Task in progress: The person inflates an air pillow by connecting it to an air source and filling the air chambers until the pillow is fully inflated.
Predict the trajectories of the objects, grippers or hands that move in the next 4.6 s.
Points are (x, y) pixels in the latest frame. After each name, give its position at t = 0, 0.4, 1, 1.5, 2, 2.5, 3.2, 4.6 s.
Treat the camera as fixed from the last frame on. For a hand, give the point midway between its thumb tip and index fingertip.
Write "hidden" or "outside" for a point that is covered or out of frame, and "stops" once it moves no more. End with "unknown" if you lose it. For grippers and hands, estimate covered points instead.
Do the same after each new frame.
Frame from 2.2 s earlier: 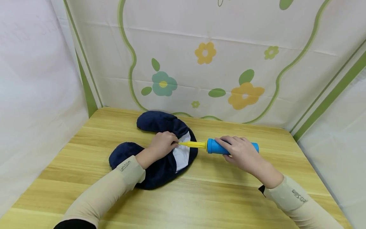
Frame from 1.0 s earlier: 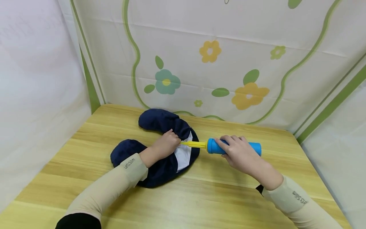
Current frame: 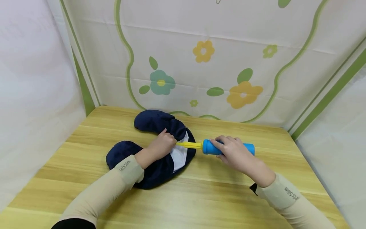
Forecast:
navy U-shaped inflatable neck pillow: (164, 162) (163, 162) (163, 161) (161, 162) (155, 149) (153, 149) stops
blue hand air pump with yellow nozzle: (218, 148) (219, 147) (218, 148) (215, 147) (211, 147) (210, 148) (225, 149) (231, 148)
left hand: (174, 146) (175, 145) (174, 143) (183, 140) (196, 143) (190, 146) stops
right hand: (214, 149) (215, 149) (215, 149) (212, 148) (207, 149) (207, 149) (225, 150) (230, 150)

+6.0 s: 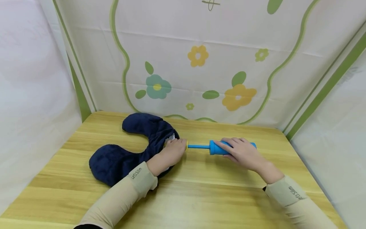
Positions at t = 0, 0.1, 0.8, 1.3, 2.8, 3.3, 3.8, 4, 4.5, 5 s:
blue hand air pump with yellow nozzle: (222, 148) (224, 148) (208, 147) (209, 147) (202, 145) (209, 145) (227, 143) (232, 144) (223, 145) (200, 145)
right hand: (220, 150) (223, 150) (203, 151) (203, 150) (198, 150) (205, 149) (227, 148) (233, 148) (222, 149) (196, 149)

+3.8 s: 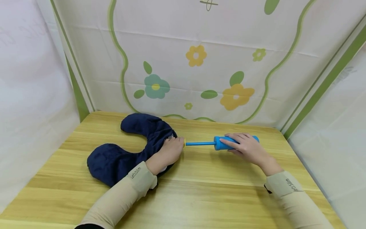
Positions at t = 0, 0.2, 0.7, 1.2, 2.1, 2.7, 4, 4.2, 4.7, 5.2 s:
blue hand air pump with yellow nozzle: (225, 142) (230, 143) (222, 144) (198, 144) (215, 143) (223, 145) (207, 143) (217, 143) (224, 141) (206, 144)
right hand: (225, 147) (231, 147) (221, 148) (195, 149) (213, 146) (223, 148) (204, 148) (214, 147) (225, 146) (202, 148)

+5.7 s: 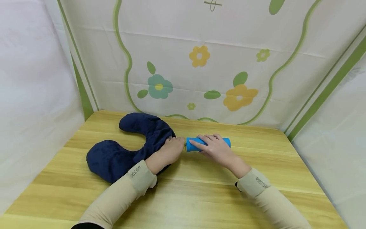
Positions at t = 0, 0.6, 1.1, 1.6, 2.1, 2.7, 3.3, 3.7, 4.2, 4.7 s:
blue hand air pump with yellow nozzle: (200, 144) (221, 144) (228, 143) (208, 145) (199, 146) (222, 144) (224, 144) (205, 146) (201, 147) (221, 146)
right hand: (195, 149) (220, 148) (228, 148) (204, 149) (195, 150) (221, 149) (222, 150) (202, 151) (197, 152) (219, 149)

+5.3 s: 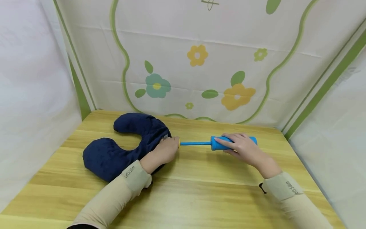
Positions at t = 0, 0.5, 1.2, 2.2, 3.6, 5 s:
blue hand air pump with yellow nozzle: (222, 143) (201, 143) (207, 144) (210, 143) (223, 142) (204, 143)
right hand: (221, 147) (197, 149) (205, 148) (207, 147) (222, 145) (200, 147)

